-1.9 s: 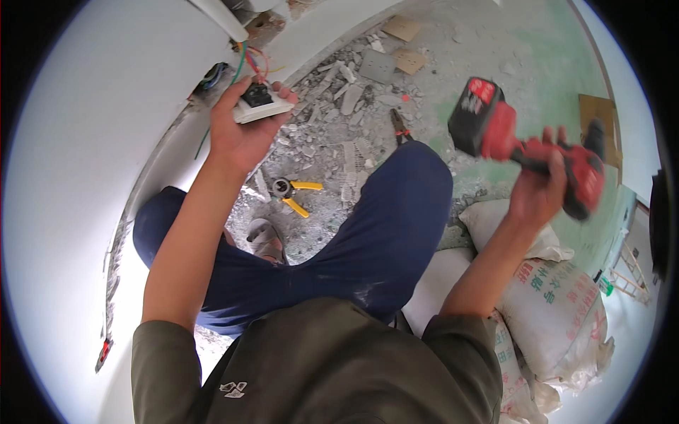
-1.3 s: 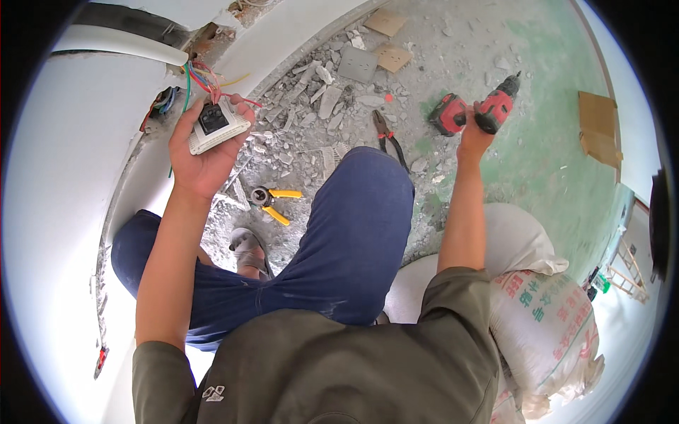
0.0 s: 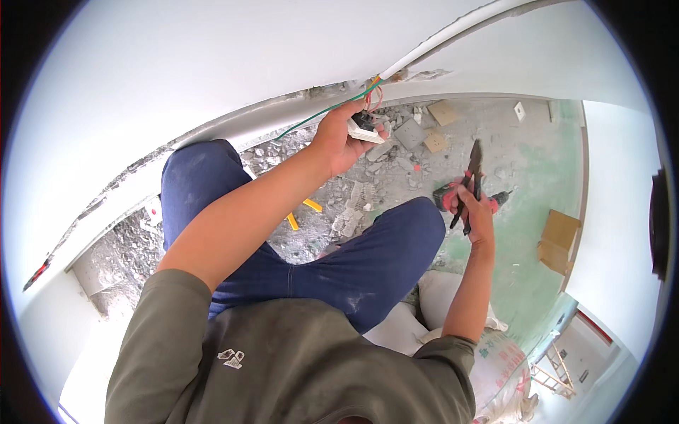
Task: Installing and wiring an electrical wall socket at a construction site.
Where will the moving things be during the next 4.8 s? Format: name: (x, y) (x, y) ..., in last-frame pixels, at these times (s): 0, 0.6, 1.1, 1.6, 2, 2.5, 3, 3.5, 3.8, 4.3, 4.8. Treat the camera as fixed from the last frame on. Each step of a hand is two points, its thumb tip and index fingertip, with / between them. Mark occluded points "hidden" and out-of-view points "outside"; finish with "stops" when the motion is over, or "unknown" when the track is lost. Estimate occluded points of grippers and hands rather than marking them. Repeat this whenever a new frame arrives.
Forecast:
black and red pliers: (471, 178) (405, 151) (400, 147) (395, 148) (398, 143) (399, 142) (409, 132) (400, 138) (396, 139) (381, 147) (397, 140)
left hand: (361, 100)/(368, 107) (367, 101)/(375, 104) (369, 101)/(376, 105) (372, 98)/(361, 103) (375, 102)/(363, 104) (377, 98)/(363, 103) (375, 99)/(377, 105) (367, 97)/(370, 98) stops
right hand: (457, 188)/(450, 183) (403, 170)/(413, 177) (398, 165)/(411, 165) (397, 167)/(408, 162) (403, 166)/(413, 155) (407, 163)/(414, 153) (430, 147)/(430, 136) (416, 153)/(421, 148) (410, 155)/(415, 147) (381, 169)/(396, 159) (401, 169)/(405, 152)

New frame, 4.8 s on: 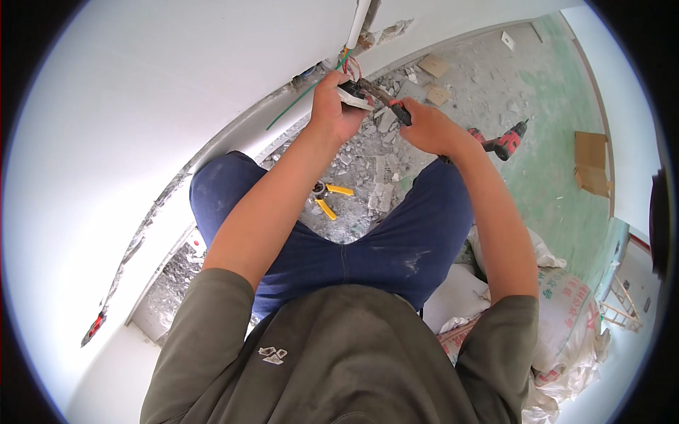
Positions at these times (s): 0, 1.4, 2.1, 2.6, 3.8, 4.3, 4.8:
black and red pliers: (394, 103) (376, 111) (389, 103) (385, 104) (375, 115) (384, 108) (381, 109)
right hand: (406, 127)/(405, 111) (390, 131)/(394, 121) (399, 132)/(392, 117) (398, 123)/(397, 113) (380, 135)/(388, 124) (381, 136)/(380, 118) (385, 126)/(388, 125)

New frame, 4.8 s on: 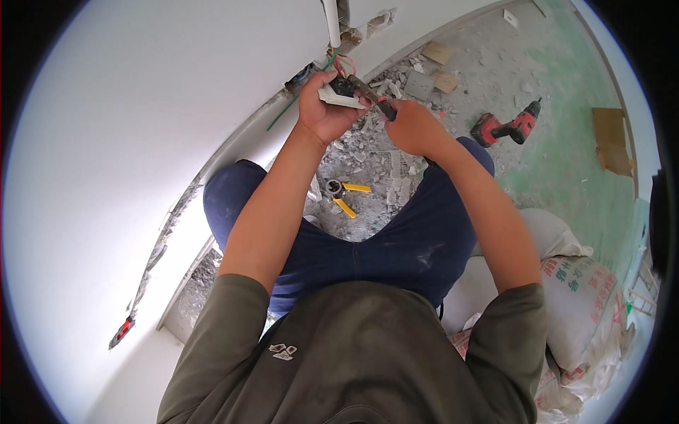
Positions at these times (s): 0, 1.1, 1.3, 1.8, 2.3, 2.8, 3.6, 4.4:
black and red pliers: (382, 103) (398, 97) (394, 97) (397, 105) (397, 102) (374, 107) (364, 113) (372, 117)
left hand: (332, 72)/(346, 71) (355, 79)/(348, 72) (355, 75)/(344, 77) (320, 71)/(360, 72) (332, 70)/(354, 68) (322, 77)/(343, 77) (323, 77)/(348, 75) (325, 75)/(352, 73)
right hand: (387, 120)/(391, 118) (371, 100)/(387, 101) (371, 102)/(385, 102) (375, 108)/(382, 113) (377, 108)/(387, 109) (353, 110)/(365, 111) (360, 132)/(350, 126) (374, 139)/(361, 131)

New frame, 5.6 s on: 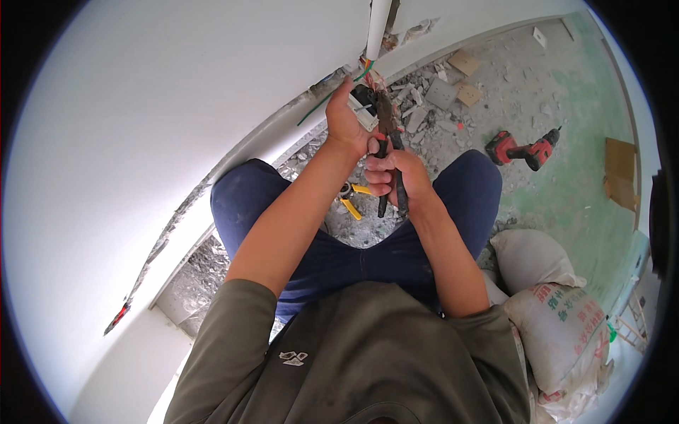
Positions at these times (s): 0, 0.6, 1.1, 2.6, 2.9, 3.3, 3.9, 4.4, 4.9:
white wall socket with black back: (364, 106) (364, 106) (374, 106) (375, 97) (383, 97) (385, 96) (383, 102) stops
black and red pliers: (387, 137) (388, 137) (416, 128) (415, 96) (418, 95) (416, 104) (416, 110) stops
left hand: (347, 77)/(377, 79) (346, 77)/(375, 79) (344, 78)/(376, 77) (353, 79)/(368, 79) (360, 81)/(381, 82) (362, 85)/(377, 85) (363, 86)/(377, 82) (369, 78)/(384, 80) (364, 84)/(381, 81)
right hand: (382, 163)/(379, 151) (386, 163)/(381, 151) (416, 145)/(411, 148) (425, 116)/(435, 121) (421, 119)/(441, 121) (412, 128)/(413, 130) (414, 139)/(413, 138) (413, 143)/(408, 137) (424, 142)/(407, 133)

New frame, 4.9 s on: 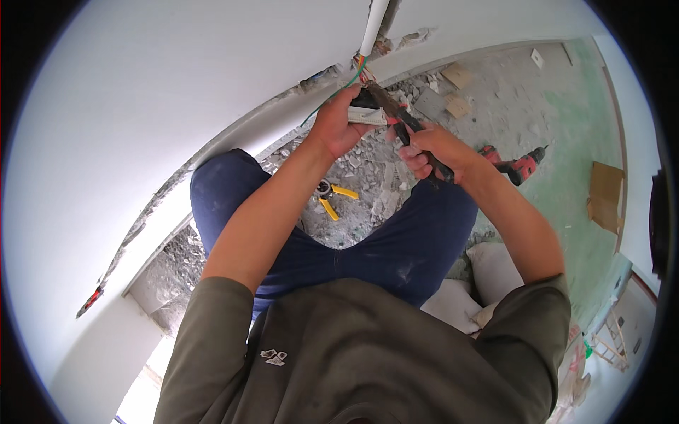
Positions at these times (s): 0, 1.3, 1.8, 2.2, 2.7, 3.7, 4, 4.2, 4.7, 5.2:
black and red pliers: (401, 119) (411, 110) (415, 106) (408, 111) (403, 116) (400, 116) (398, 119) (398, 108) (402, 112) (414, 132)
right hand: (408, 147)/(392, 137) (412, 133)/(413, 133) (432, 122)/(428, 103) (416, 127)/(424, 123) (410, 144)/(403, 138) (418, 146)/(397, 134) (416, 146)/(394, 135) (417, 138)/(389, 132) (413, 128)/(394, 128) (418, 156)/(414, 150)

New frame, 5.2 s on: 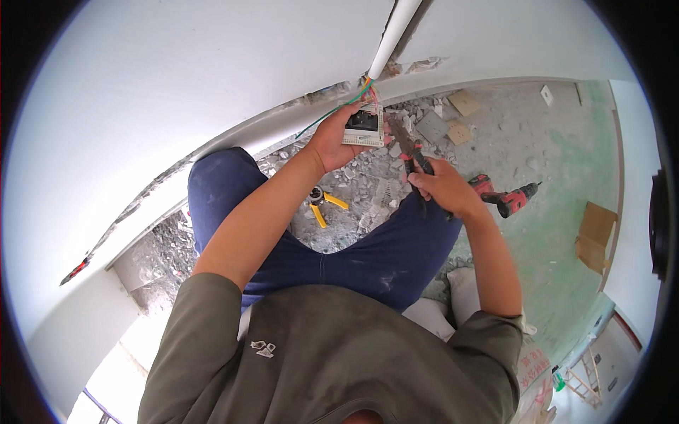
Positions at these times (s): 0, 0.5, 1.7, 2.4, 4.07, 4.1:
white wall socket with black back: (363, 125) (362, 129) (361, 121) (371, 140) (445, 186) (446, 190)
black and red pliers: (412, 154) (397, 150) (395, 146) (396, 166) (437, 240) (436, 244)
left hand: (359, 101)/(376, 103) (355, 103)/(372, 104) (362, 109)/(364, 108) (360, 116)/(375, 120) (462, 173)/(466, 182) (464, 176)/(471, 186)
right hand: (411, 178)/(408, 171) (398, 170)/(406, 156) (392, 169)/(401, 155) (391, 183)/(405, 165) (410, 249)/(410, 240) (411, 253)/(411, 244)

